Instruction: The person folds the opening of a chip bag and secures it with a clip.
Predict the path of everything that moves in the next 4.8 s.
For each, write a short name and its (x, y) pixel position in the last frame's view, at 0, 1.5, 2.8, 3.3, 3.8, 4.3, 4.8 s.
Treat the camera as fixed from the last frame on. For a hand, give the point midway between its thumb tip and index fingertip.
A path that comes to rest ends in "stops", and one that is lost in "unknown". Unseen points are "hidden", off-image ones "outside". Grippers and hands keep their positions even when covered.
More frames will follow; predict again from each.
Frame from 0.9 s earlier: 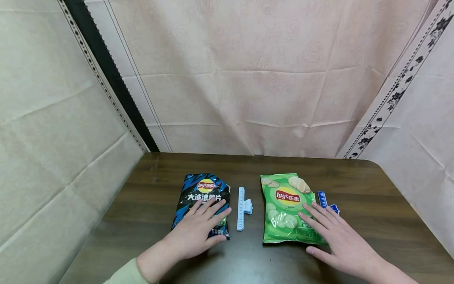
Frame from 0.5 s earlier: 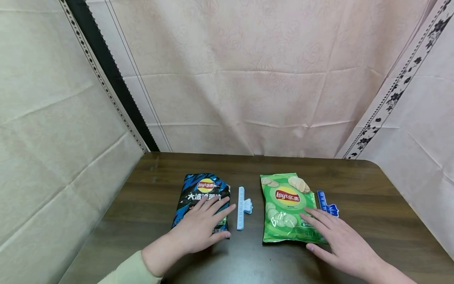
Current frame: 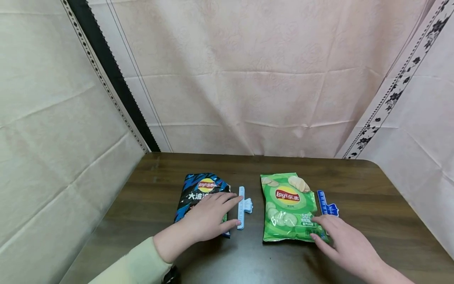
left hand: (240, 210) (263, 182) (269, 174) (272, 175) (275, 169) (278, 169) (280, 169)
right hand: (309, 229) (316, 234) (318, 238) (318, 238) (317, 240) (316, 241) (314, 244)

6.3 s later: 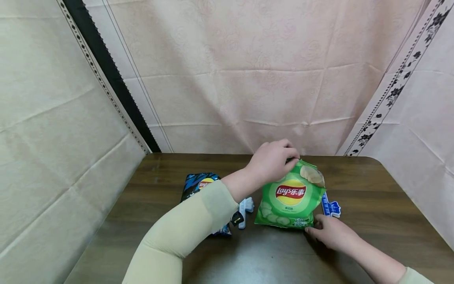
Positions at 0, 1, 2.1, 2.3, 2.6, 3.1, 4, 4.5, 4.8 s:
left hand: (296, 161) (297, 164) (298, 167) (299, 167) (304, 168) (307, 169) (299, 168) stops
right hand: (308, 231) (306, 226) (319, 201) (319, 201) (319, 200) (318, 201) stops

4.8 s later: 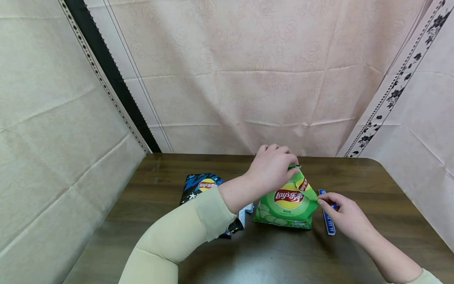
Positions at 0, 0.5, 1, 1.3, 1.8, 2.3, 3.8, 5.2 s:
right hand: (315, 200) (315, 197) (314, 197) (314, 197) (317, 198) (319, 198) (335, 212) (335, 206)

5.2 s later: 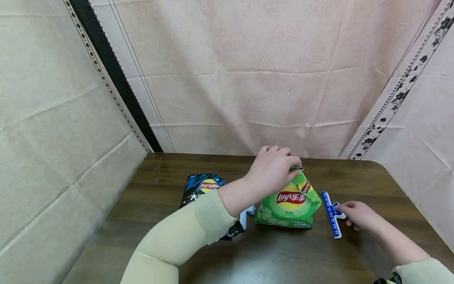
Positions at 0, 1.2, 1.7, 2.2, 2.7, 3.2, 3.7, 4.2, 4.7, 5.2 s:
dark blue and white bag clip: (333, 214) (334, 213) (331, 212) (330, 212) (332, 207) (334, 206) (335, 205) (334, 206) (330, 205) (324, 205)

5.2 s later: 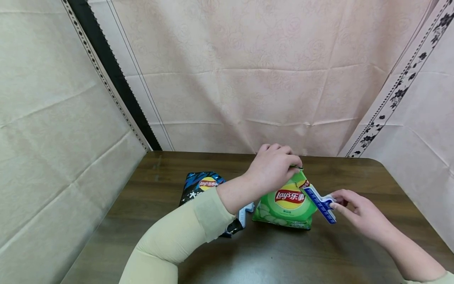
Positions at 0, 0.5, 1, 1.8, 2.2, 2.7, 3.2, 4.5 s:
dark blue and white bag clip: (322, 203) (320, 201) (318, 199) (315, 196) (316, 194) (319, 194) (316, 193) (313, 191)
right hand: (328, 202) (326, 200) (324, 198) (321, 194) (323, 193) (326, 195) (323, 193) (317, 190)

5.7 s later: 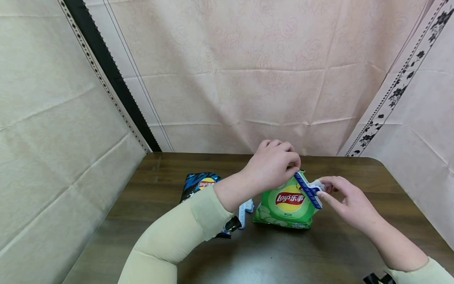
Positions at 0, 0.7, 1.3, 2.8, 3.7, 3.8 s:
left hand: (296, 170) (292, 169) (291, 167) (286, 167) stops
right hand: (315, 188) (315, 188) (323, 202) (306, 226) (302, 227) (302, 227)

